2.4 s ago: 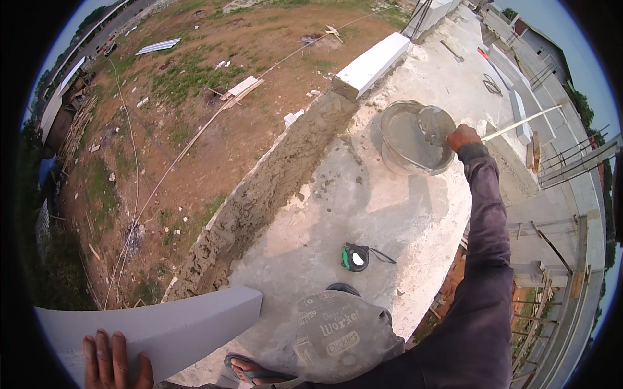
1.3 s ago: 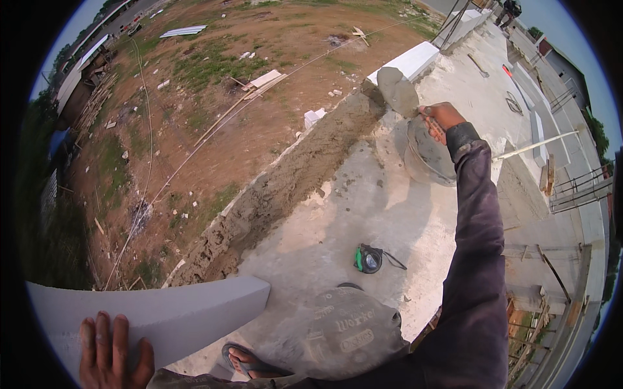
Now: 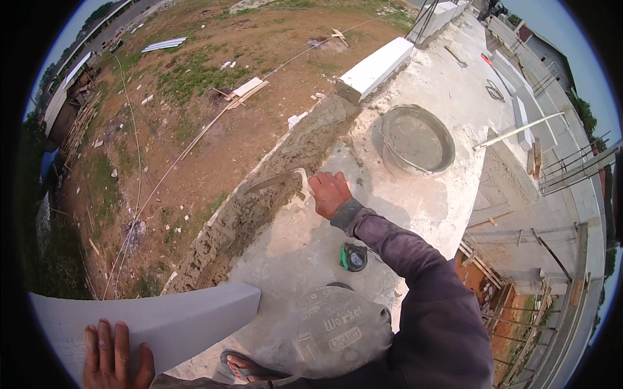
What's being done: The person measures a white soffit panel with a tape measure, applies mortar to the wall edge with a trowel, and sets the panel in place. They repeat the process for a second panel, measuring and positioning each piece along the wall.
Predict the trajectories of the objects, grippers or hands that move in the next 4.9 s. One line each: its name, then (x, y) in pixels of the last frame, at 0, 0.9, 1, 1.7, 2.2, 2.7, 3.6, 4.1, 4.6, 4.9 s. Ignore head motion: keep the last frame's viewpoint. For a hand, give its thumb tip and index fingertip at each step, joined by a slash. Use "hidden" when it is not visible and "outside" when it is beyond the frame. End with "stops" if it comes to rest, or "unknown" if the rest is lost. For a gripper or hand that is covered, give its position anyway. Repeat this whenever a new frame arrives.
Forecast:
long white block: (156, 328) (163, 322) (164, 324) (136, 331) (120, 331) (133, 336) (126, 355) (116, 329) (125, 344) (128, 332)
trowel with orange handle: (290, 178) (429, 150) (424, 151) (329, 124) (249, 179) (298, 158) (202, 267) (245, 274) (216, 272) (230, 288)
left hand: (134, 371)/(142, 343) (130, 366)/(145, 338) (128, 368)/(145, 340) (139, 371)/(140, 354) (143, 371)/(142, 350) (151, 378)/(152, 356) outside/(172, 374) (148, 363)/(159, 344) (160, 379)/(163, 369) (163, 371)/(162, 362)
right hand: (317, 192)/(316, 178) (436, 152)/(444, 151) (432, 152)/(439, 158) (360, 139)/(365, 131) (278, 192)/(279, 181) (318, 181)/(324, 171) (241, 297)/(244, 285) (296, 304)/(289, 288) (235, 257)/(242, 264) (250, 268)/(268, 275)

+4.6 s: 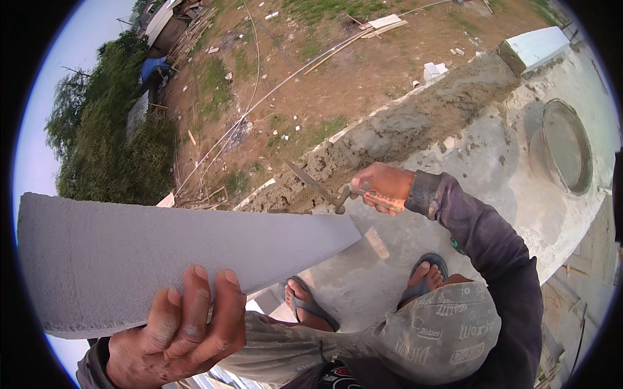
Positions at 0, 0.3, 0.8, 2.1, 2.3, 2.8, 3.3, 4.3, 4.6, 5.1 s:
long white block: (180, 258) (188, 247) (172, 230) (201, 286) (196, 277) (234, 235) (332, 197) (326, 204) (391, 132) (448, 83)
trowel with orange handle: (326, 194) (336, 219) (323, 160) (355, 215) (368, 178) (477, 141) (571, 176) (575, 180) stops
left hand: (207, 305)/(217, 301) (216, 298)/(219, 293) (202, 292)/(215, 285) (205, 322)/(206, 311) (209, 328)/(202, 305) (153, 288)/(187, 284) (181, 288)/(211, 248) (204, 270)/(202, 255) (286, 219)/(268, 184) (382, 146)/(370, 115)
right hand: (354, 186)/(359, 196) (369, 206)/(384, 219) (360, 206)/(367, 192) (390, 236)/(388, 224) (395, 211)/(396, 196) (477, 199)/(485, 193) (572, 206)/(582, 198) (356, 220)/(331, 181) (426, 146)/(378, 106) (463, 100)/(422, 68)

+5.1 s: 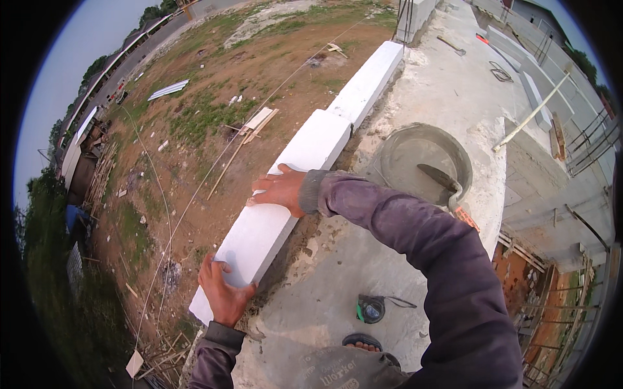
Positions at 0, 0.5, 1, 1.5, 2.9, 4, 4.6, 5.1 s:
long white block: (273, 209) (280, 203) (280, 202) (279, 207) (259, 237) (277, 209) stops
left hand: (250, 286)/(226, 271) (258, 276)/(236, 258) (263, 273)/(246, 243) (264, 272)/(248, 242) (236, 331)/(205, 293) (254, 312)/(233, 278) stops
right hand: (298, 208)/(252, 203) (302, 203)/(261, 201) (303, 201)/(264, 198) (315, 194)/(290, 174) (399, 315)/(393, 284) (300, 208)/(329, 181) (313, 210)/(337, 181) (313, 208)/(336, 180)

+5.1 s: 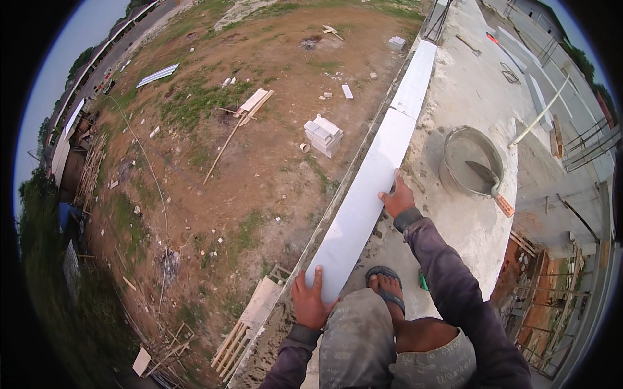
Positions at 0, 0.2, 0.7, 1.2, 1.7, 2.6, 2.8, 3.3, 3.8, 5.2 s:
green and black tape measure: (424, 280) (424, 280) (424, 280) (424, 280) (424, 280) (424, 280) (424, 280) (424, 280) (424, 280) (472, 304)
left hand: (337, 299)/(319, 267) (337, 299)/(318, 266) (334, 305)/(319, 270) (335, 304)/(318, 270) (335, 306)/(318, 272) (335, 304)/(315, 270) (334, 304)/(314, 270) (330, 305)/(312, 270) (331, 303)/(312, 269) (377, 268)/(379, 257)
right hand: (381, 194)/(399, 169) (381, 194)/(399, 169) (379, 145)/(396, 122) (381, 146)/(396, 122) (379, 136)/(400, 118) (380, 140)/(402, 120) (380, 140)/(401, 120) (378, 139)/(401, 120) (379, 138)/(399, 118) (464, 307)/(460, 295)

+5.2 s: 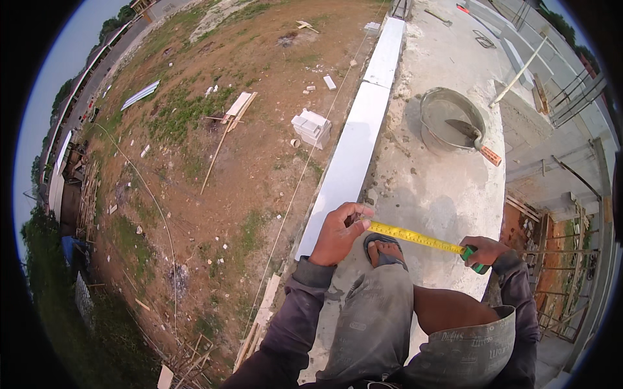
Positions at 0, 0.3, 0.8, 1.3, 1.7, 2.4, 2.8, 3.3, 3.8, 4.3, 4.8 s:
green and black tape measure: (475, 258) (545, 221) (478, 99) (368, 128) (357, 155) (196, 193) (211, 177) (204, 177) (207, 180) (210, 181) (213, 188)
left hand: (368, 227)/(369, 217) (311, 233)/(311, 229) (312, 248)/(309, 243) (305, 247)/(298, 244) (300, 250)/(294, 248) (296, 252)/(289, 249) (295, 253)/(288, 250) (291, 254)/(284, 252) stops
right hand: (468, 263)/(462, 251) (537, 221)/(534, 214) (491, 112)/(485, 92) (349, 151)/(340, 131) (343, 165)/(332, 155) (348, 199)/(340, 189) (337, 202)/(329, 193) (329, 204)/(323, 194) (326, 207)/(320, 198) (323, 205)/(318, 197) (327, 198)/(322, 189)

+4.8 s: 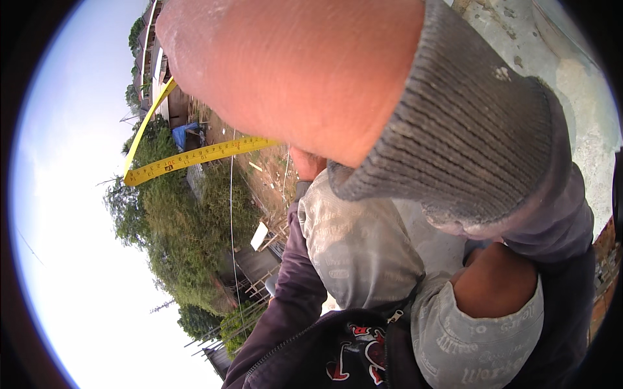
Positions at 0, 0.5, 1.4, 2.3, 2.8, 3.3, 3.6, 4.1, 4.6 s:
long white block: (403, 32) (403, 32) (403, 32) (403, 32) (403, 32) (427, 13) (430, 13) outside outside
left hand: (326, 129)/(321, 127) outside outside outside outside outside outside unknown

